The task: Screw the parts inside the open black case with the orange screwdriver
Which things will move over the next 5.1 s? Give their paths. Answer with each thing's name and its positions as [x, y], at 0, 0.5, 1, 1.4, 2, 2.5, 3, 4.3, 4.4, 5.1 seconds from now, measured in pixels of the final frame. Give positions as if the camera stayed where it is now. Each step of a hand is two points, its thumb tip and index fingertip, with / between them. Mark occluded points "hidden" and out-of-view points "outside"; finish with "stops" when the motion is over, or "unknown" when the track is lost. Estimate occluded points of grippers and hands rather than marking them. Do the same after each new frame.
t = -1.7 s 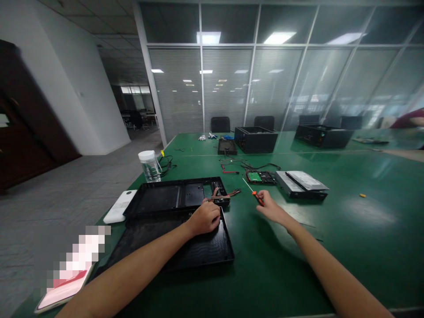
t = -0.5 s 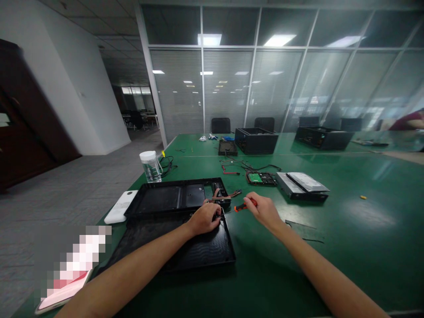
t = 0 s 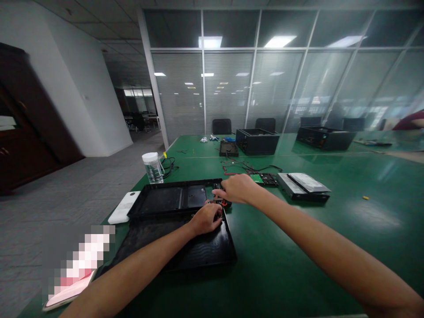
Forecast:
orange-handled screwdriver: [224, 202] [223, 203] [256, 199] [259, 186] [243, 265] [275, 304] hidden [252, 219] [252, 218] [260, 209]
black case cover with brass strip: [176, 243] [176, 243] [176, 243] [176, 243] [177, 245] [195, 253] [190, 192] [190, 196] stops
black case tray with ribbon cable: [181, 199] [181, 199] [181, 199] [181, 199] [182, 200] [180, 198] [181, 230] [179, 241] stops
left hand: [220, 219]/[221, 216] [220, 220]/[221, 216] [220, 220]/[223, 218] [223, 225]/[225, 229] [214, 211]/[212, 209] [191, 212]/[192, 208] [186, 274]/[186, 267] [204, 214]/[204, 217] [205, 213]/[206, 215] [223, 214]/[224, 215]
right hand: [215, 192]/[225, 189] [216, 194]/[225, 191] [266, 191]/[265, 198] [269, 191]/[266, 196] [238, 257]/[233, 255] [269, 283]/[267, 290] [234, 217]/[226, 209] [252, 220]/[257, 224] [251, 217]/[256, 222] [251, 207]/[257, 216]

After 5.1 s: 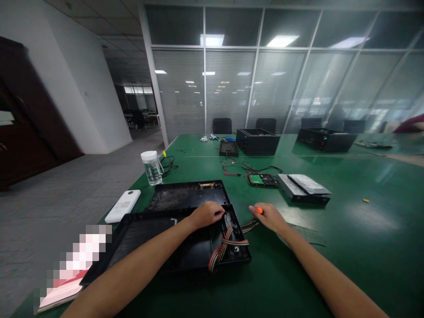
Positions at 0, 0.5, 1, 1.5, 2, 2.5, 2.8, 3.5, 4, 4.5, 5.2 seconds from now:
orange-handled screwdriver: [259, 211] [255, 205] [251, 210] [244, 209] [239, 208] [226, 199] [226, 199] [226, 200] [234, 201] [275, 191] [257, 297]
left hand: [222, 216]/[223, 217] [223, 215]/[222, 217] [222, 217]/[225, 214] [222, 216]/[225, 215] [222, 216]/[224, 216] [221, 216]/[223, 216] [222, 216]/[223, 216] [222, 216]/[223, 216] [221, 216]/[223, 215] [217, 217]/[218, 218] [201, 206]/[197, 205]
right hand: [250, 209]/[256, 218] [253, 207]/[256, 205] [263, 198]/[262, 203] [257, 203]/[254, 205] [244, 202]/[248, 205] [223, 187]/[231, 187] [224, 190]/[232, 189] [224, 193]/[229, 189] [242, 189]/[248, 198] [263, 194]/[267, 196] [260, 285]/[251, 273]

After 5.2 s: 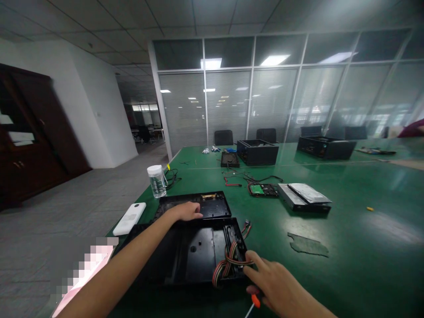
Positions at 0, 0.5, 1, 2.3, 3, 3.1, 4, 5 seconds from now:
orange-handled screwdriver: [254, 302] [264, 293] hidden [252, 213] [251, 209] [250, 206] [241, 218] [226, 217]
black case cover with brass strip: [193, 205] [194, 203] [192, 250] [182, 256] stops
black case tray with ribbon cable: [184, 251] [191, 253] hidden [185, 210] stops
left hand: [203, 217]/[199, 215] [202, 219]/[203, 215] [199, 296]/[201, 294] [227, 232]/[229, 234] [225, 230]/[225, 233] [224, 231]/[226, 233] [223, 231]/[227, 223] [223, 232]/[226, 225]
right hand: [257, 290]/[249, 279] [269, 284]/[261, 280] unknown

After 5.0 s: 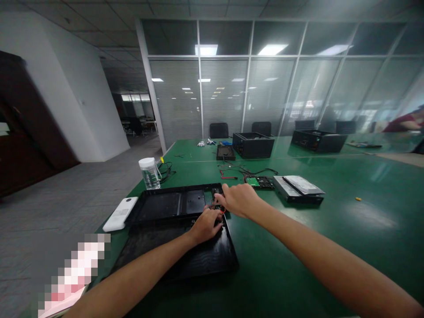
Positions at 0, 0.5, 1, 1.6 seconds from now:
orange-handled screwdriver: [224, 210] [224, 209] [223, 210] [236, 205]
right hand: [216, 196]/[227, 196] [217, 196]/[228, 195] [217, 196]/[228, 197] [244, 190]/[247, 202]

